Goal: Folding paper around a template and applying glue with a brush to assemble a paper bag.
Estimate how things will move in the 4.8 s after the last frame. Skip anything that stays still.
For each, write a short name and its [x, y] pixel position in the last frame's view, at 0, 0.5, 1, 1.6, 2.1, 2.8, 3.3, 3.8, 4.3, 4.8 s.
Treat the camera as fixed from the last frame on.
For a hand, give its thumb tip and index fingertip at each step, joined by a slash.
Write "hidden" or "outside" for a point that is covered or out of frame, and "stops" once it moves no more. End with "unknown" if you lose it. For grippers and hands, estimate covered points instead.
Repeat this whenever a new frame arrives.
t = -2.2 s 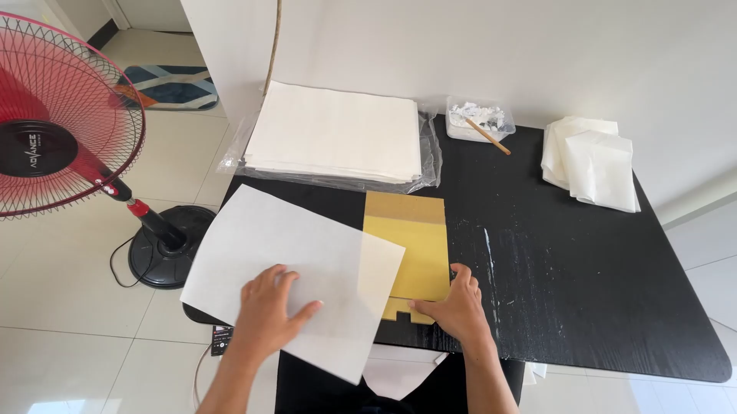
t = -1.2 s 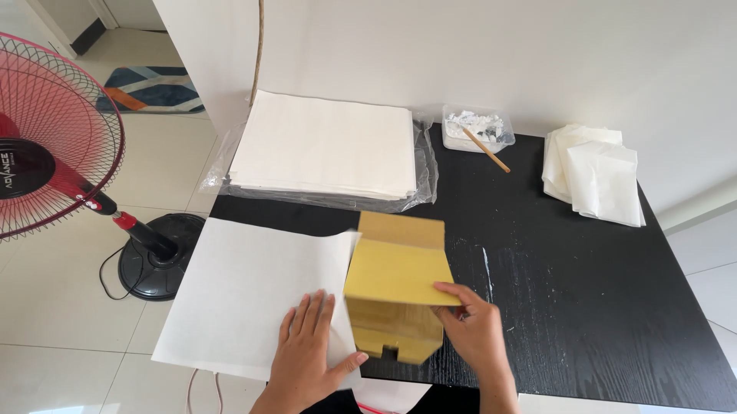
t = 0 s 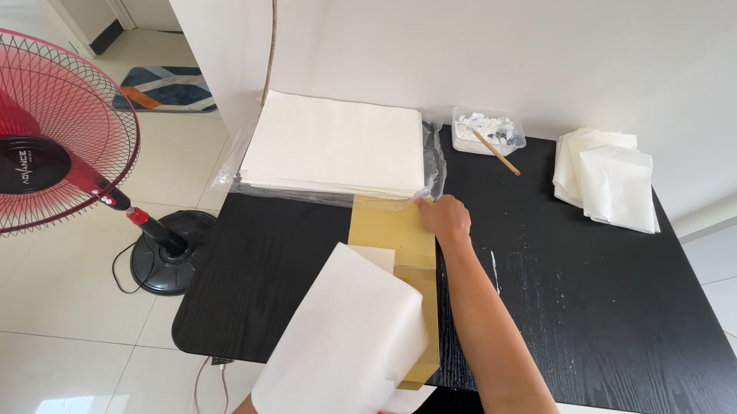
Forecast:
white paper sheet: [343, 331] [357, 321] [367, 313] [377, 296] [326, 288] [328, 291] [342, 296] [260, 306] [324, 307] [358, 300]
yellow cardboard template: [405, 262] [413, 266] [430, 263] [438, 246] [419, 271] [423, 243] [423, 243] [422, 268] [412, 273] [414, 268]
right hand: [421, 203]/[437, 214] [420, 286]/[423, 263] [424, 276]/[434, 248] [429, 273]/[445, 245] [435, 299]/[448, 274] [422, 330]/[414, 313] [424, 349]/[444, 305] [458, 331]/[451, 320] [439, 334]/[436, 333] [445, 335]/[439, 332]

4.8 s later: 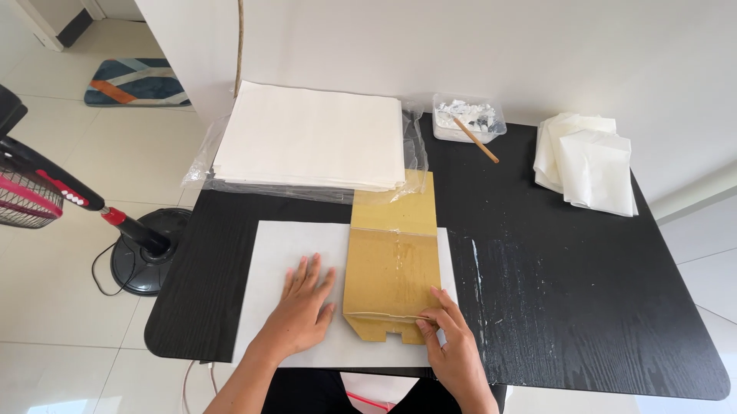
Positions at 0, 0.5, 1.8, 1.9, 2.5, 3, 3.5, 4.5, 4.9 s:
white paper sheet: [336, 293] [342, 294] [351, 296] stops
left hand: [329, 306]/[334, 270] [338, 306]/[338, 268] [362, 308]/[352, 269] [361, 308]/[352, 269] [361, 309]/[353, 270] [359, 310]/[353, 271] [356, 306]/[350, 272] stops
right hand: [422, 325]/[417, 322] [424, 329]/[419, 326] [436, 335]/[432, 329] [436, 335]/[433, 328] [434, 329]/[434, 326] [429, 328]/[429, 322] [425, 331]/[424, 326] stops

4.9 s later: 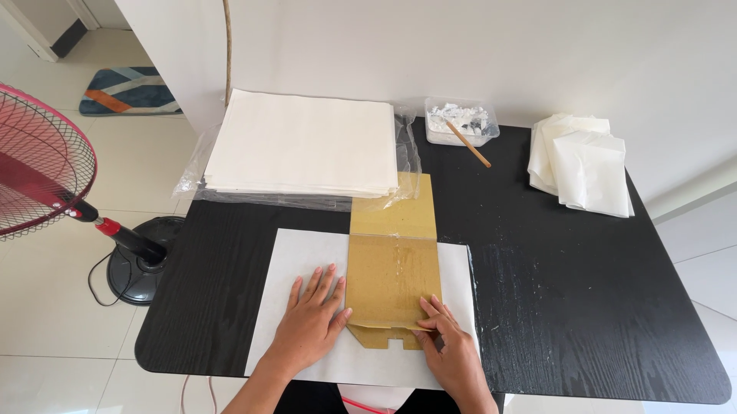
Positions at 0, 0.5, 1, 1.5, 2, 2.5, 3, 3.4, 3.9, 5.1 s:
left hand: [349, 312]/[344, 280] [349, 312]/[346, 281] [349, 312]/[345, 281] [349, 313]/[346, 281] [350, 313]/[346, 281] [350, 313]/[346, 281] [349, 314]/[345, 281] [349, 313]/[345, 281] [348, 314]/[345, 281] [328, 303]/[321, 269]
right hand: [417, 332]/[418, 329] [417, 332]/[422, 302] [419, 376]/[448, 337] [474, 383]/[500, 369] [461, 380]/[493, 363] [434, 385]/[460, 353] [462, 390]/[491, 347] [476, 373]/[482, 355] [453, 360]/[455, 329] [406, 355]/[409, 319]

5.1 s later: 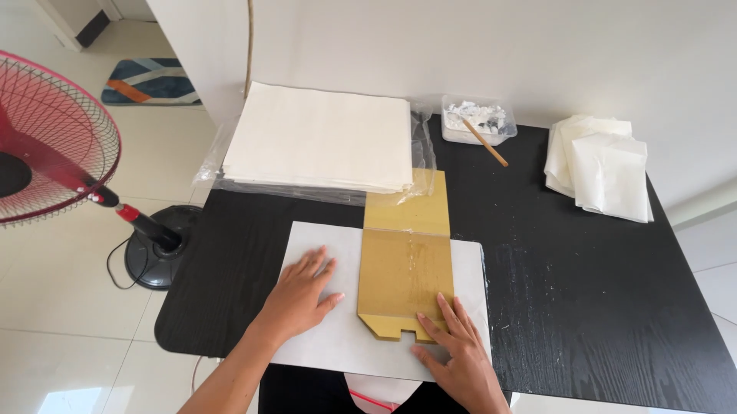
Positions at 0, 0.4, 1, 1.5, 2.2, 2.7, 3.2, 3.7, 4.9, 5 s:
white paper sheet: [350, 299] [350, 299] [350, 299] [350, 299] [345, 301] [351, 301] [387, 299] [396, 307] stops
left hand: [340, 295]/[335, 262] [341, 301]/[335, 260] [342, 300]/[335, 260] [340, 300]/[334, 260] [343, 327]/[327, 279] [335, 297]/[346, 263] [380, 300]/[368, 249] [394, 297]/[378, 253] [415, 322]/[397, 253] [415, 323]/[397, 252]
right hand: [416, 350]/[419, 316] [432, 336]/[417, 317] [433, 334]/[417, 315] [431, 338]/[417, 315] [419, 342]/[417, 317] [417, 342]/[435, 306] [425, 342]/[437, 307] [430, 345]/[437, 306] [442, 329]/[440, 305] [430, 327]/[439, 300]

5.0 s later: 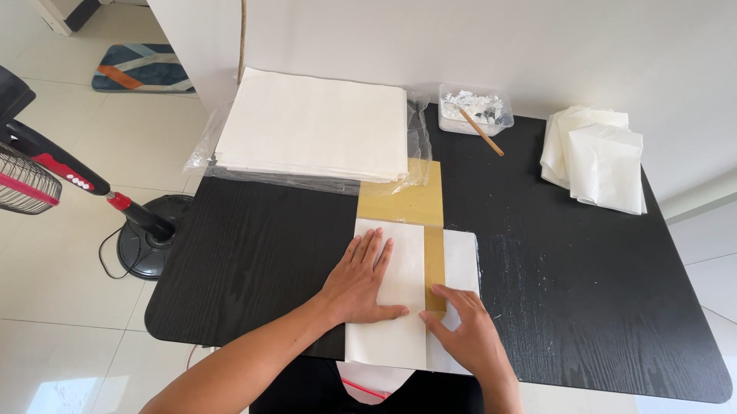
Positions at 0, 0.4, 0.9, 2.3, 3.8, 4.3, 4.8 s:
left hand: [409, 310]/[392, 241] [407, 306]/[390, 245] [406, 315]/[392, 250] [345, 390]/[348, 346] [409, 329]/[406, 244] [404, 328]/[407, 241] [410, 320]/[409, 248]
right hand: [425, 314]/[433, 288] [408, 311]/[425, 280] [407, 318]/[422, 277] [410, 293]/[429, 289] [425, 268]/[452, 232] [456, 264]/[483, 255] [436, 263]/[434, 283]

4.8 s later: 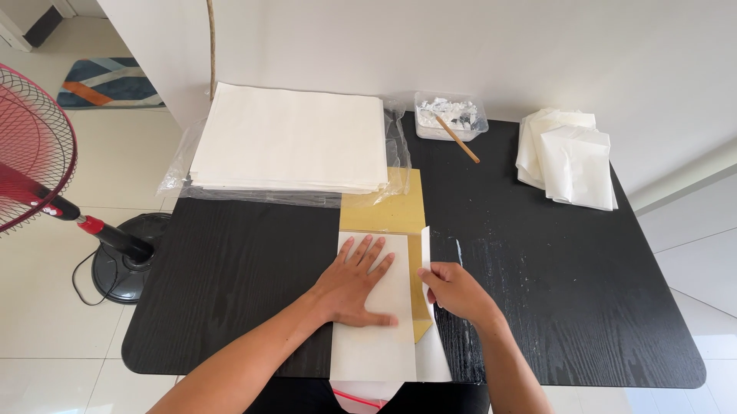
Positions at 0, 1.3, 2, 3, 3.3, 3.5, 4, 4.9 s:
left hand: [398, 332]/[393, 258] [414, 321]/[403, 260] [412, 324]/[404, 259] [408, 327]/[403, 253] [407, 330]/[403, 253] [409, 333]/[402, 257] [409, 332]/[402, 255] [417, 318]/[402, 247]
right hand: [421, 272]/[420, 292] [432, 287]/[422, 279] [424, 267]/[421, 246] [429, 382]/[430, 316] [428, 344]/[429, 295] [425, 292]/[426, 270] [419, 330]/[429, 278] [457, 359]/[482, 330]

